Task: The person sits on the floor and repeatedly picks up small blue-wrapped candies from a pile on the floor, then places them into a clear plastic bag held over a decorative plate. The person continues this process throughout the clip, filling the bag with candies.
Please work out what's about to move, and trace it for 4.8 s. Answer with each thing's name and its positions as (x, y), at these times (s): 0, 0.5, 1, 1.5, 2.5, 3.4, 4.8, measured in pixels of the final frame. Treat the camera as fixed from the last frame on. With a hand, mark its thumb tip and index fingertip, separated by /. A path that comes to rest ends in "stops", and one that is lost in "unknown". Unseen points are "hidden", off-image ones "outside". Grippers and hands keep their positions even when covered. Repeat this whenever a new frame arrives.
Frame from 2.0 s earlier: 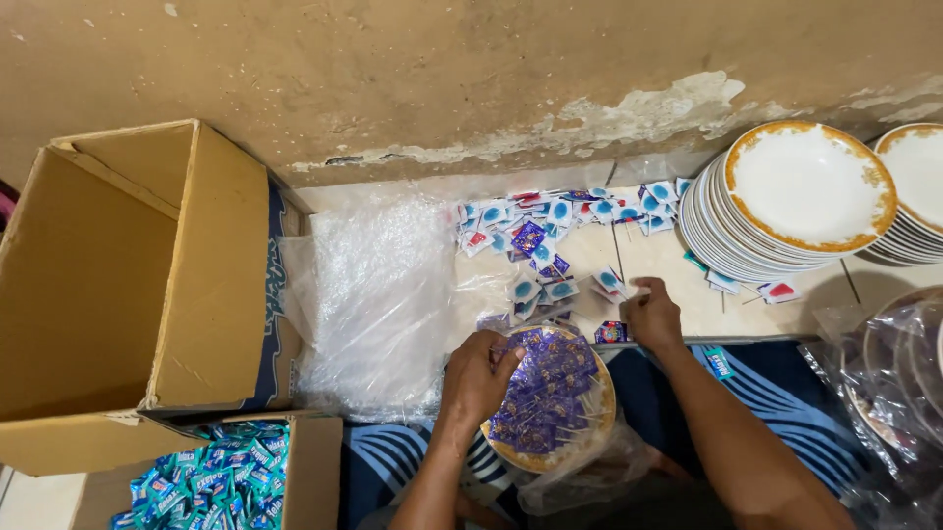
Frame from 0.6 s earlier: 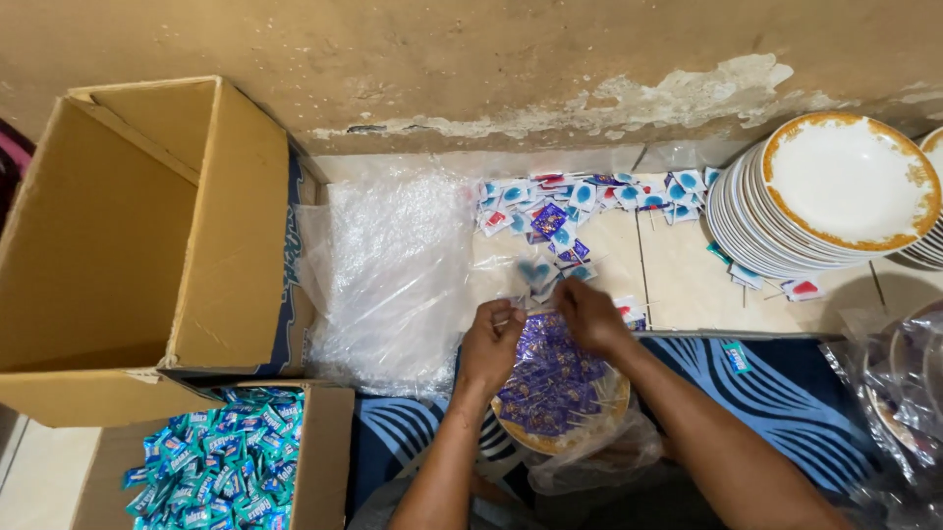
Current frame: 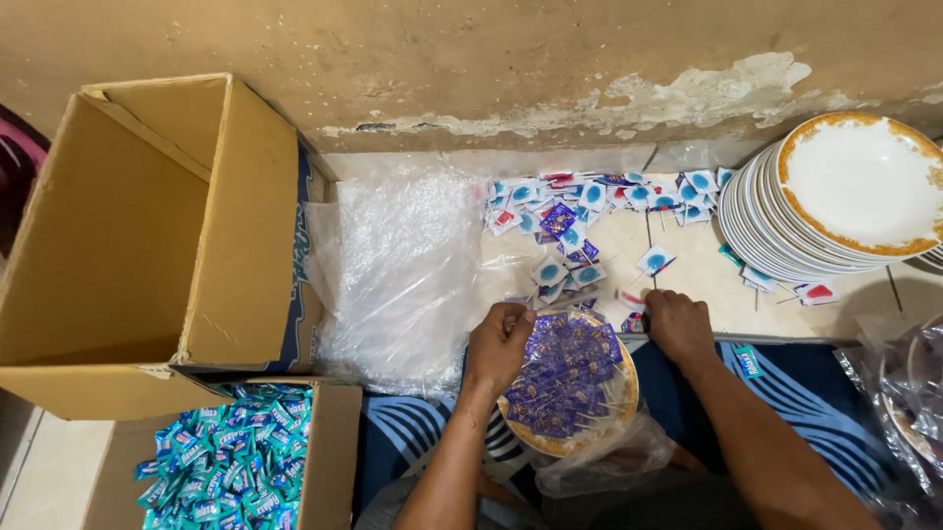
bunch of purple-wrapped lollipops: (632, 302) (494, 300) (495, 302) (500, 305) (484, 304) (456, 294) (505, 294)
left hand: (532, 314)/(526, 312) (496, 297)/(500, 290) (495, 300)/(489, 289) (502, 304)/(499, 294) (488, 303)/(474, 296) (458, 289)/(446, 286) (504, 304)/(495, 297)
right hand: (651, 306)/(650, 305) (532, 297)/(533, 310) (575, 262)/(569, 256) (519, 293)/(527, 290) (584, 237)/(582, 228) (517, 248)/(505, 223) (601, 261)/(583, 239)

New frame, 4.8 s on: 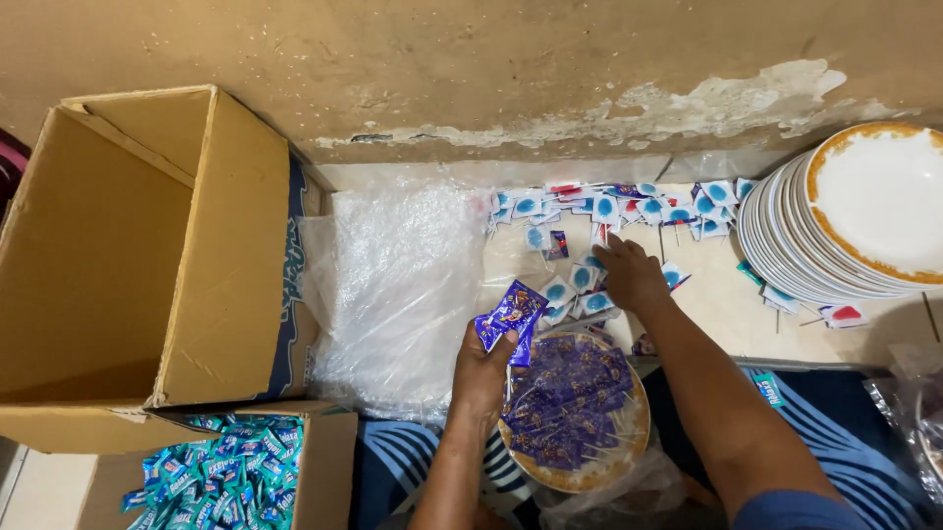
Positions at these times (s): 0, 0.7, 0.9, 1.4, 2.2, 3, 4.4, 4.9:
bunch of purple-wrapped lollipops: (513, 319) (514, 319) (516, 322) (549, 342) (561, 447) (569, 434) (601, 427) (593, 404)
left hand: (512, 330)/(502, 322) (515, 330)/(505, 319) (514, 328)/(508, 318) (543, 358)/(532, 344) (585, 453)/(576, 435) (574, 448)/(556, 426) (590, 480)/(585, 466) (589, 475)/(576, 457)
right hand: (614, 276)/(596, 252) (625, 265)/(630, 265) (641, 270)/(642, 273) (586, 367)/(586, 345) (601, 456)/(594, 418) (572, 473)/(573, 466) (585, 450)/(588, 463) (598, 422)/(600, 425)

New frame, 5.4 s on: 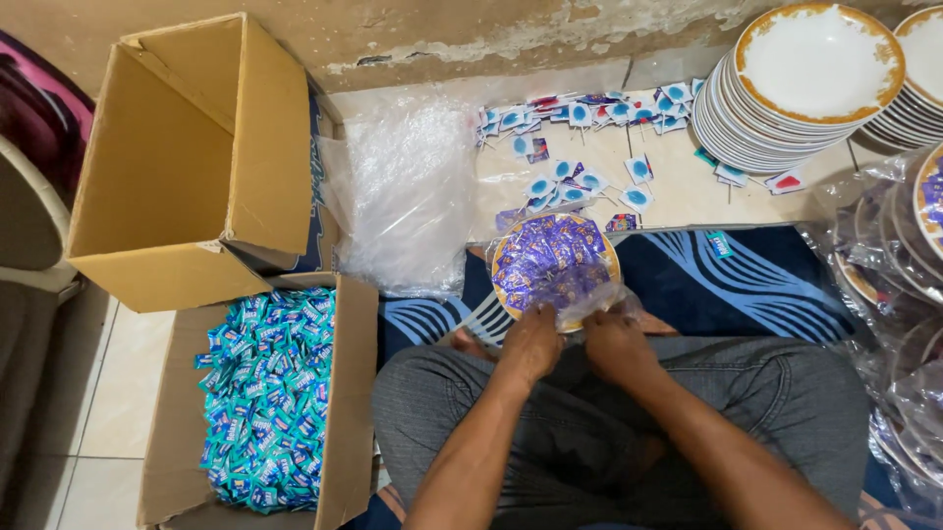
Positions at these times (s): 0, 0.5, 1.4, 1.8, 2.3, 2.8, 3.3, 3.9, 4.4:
bunch of purple-wrapped lollipops: hidden hidden hidden hidden hidden (743, 195) (575, 201) (497, 209) (503, 212)
clear plastic bag: (564, 280) (566, 280) (572, 293) (567, 302) (561, 308) (566, 308) (575, 310) stops
left hand: (562, 340)/(551, 316) (561, 331)/(554, 312) (540, 261)/(523, 251) (541, 255)/(521, 259) (554, 254)/(538, 245) (551, 250)/(536, 242) (543, 221)/(530, 217) (499, 204)/(498, 201) (507, 213)/(504, 202)
right hand: (592, 337)/(593, 333) (575, 340)/(574, 337) (632, 249)/(624, 246) (666, 203)/(677, 192) (726, 219)/(731, 212) (726, 207)/(747, 212) (592, 226)/(584, 223) (564, 126)/(554, 101) (592, 153)/(595, 151)

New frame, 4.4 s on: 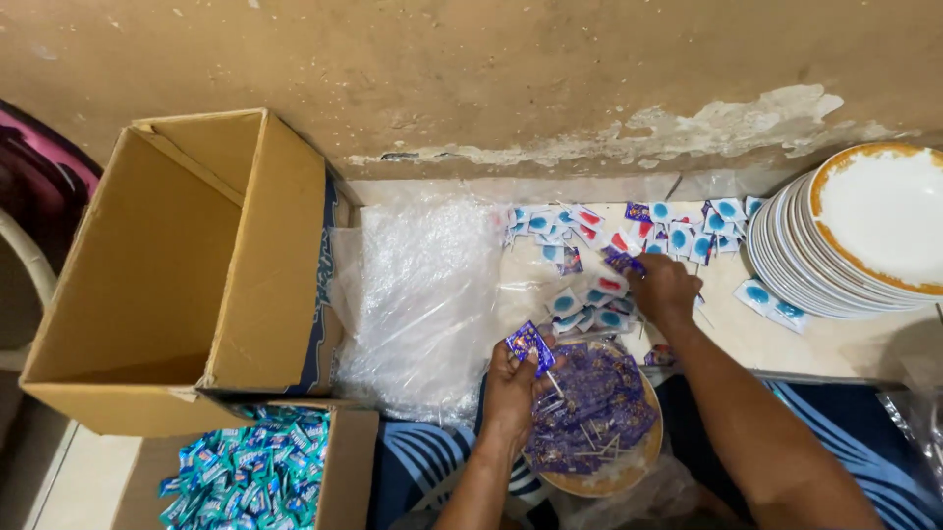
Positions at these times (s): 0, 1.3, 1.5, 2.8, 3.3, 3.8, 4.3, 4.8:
bunch of purple-wrapped lollipops: (530, 349) (521, 343) (523, 344) (525, 343) (523, 344) (511, 346) (523, 345) (555, 373)
left hand: (535, 352)/(533, 335) (531, 346)/(514, 341) (535, 348)/(515, 344) (533, 351)/(521, 338) (540, 355)/(522, 337) (526, 349)/(509, 339) (535, 350)/(519, 331) (574, 377)/(559, 364)
right hand: (631, 271)/(634, 267) (615, 296)/(613, 291) (647, 309)/(644, 309) (647, 301)/(650, 305) (580, 359)/(577, 351) (590, 282)/(587, 270) (617, 281)/(624, 279) (595, 363)/(598, 346)

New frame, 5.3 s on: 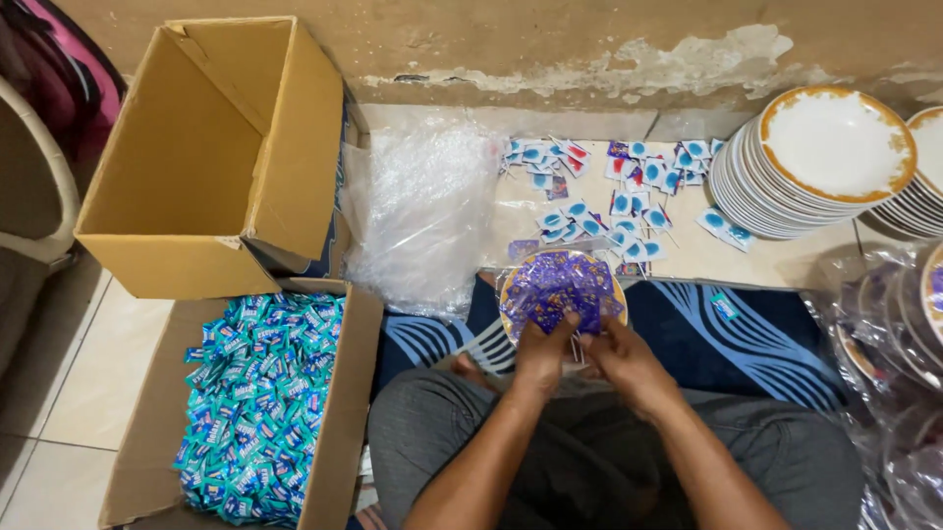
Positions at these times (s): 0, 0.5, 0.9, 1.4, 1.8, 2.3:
bunch of purple-wrapped lollipops: (561, 305) (628, 345) (601, 372) (583, 324) (569, 321) hidden
left hand: (576, 309)/(564, 308) (596, 384)/(586, 331) (572, 363)/(566, 351) (577, 367)/(564, 353) (590, 384)/(573, 357) (577, 382)/(568, 361)
right hand: (570, 332)/(572, 323) (642, 370)/(642, 386) (608, 385)/(614, 379) (589, 347)/(588, 349) (570, 381)/(571, 375) (612, 359)/(637, 309)

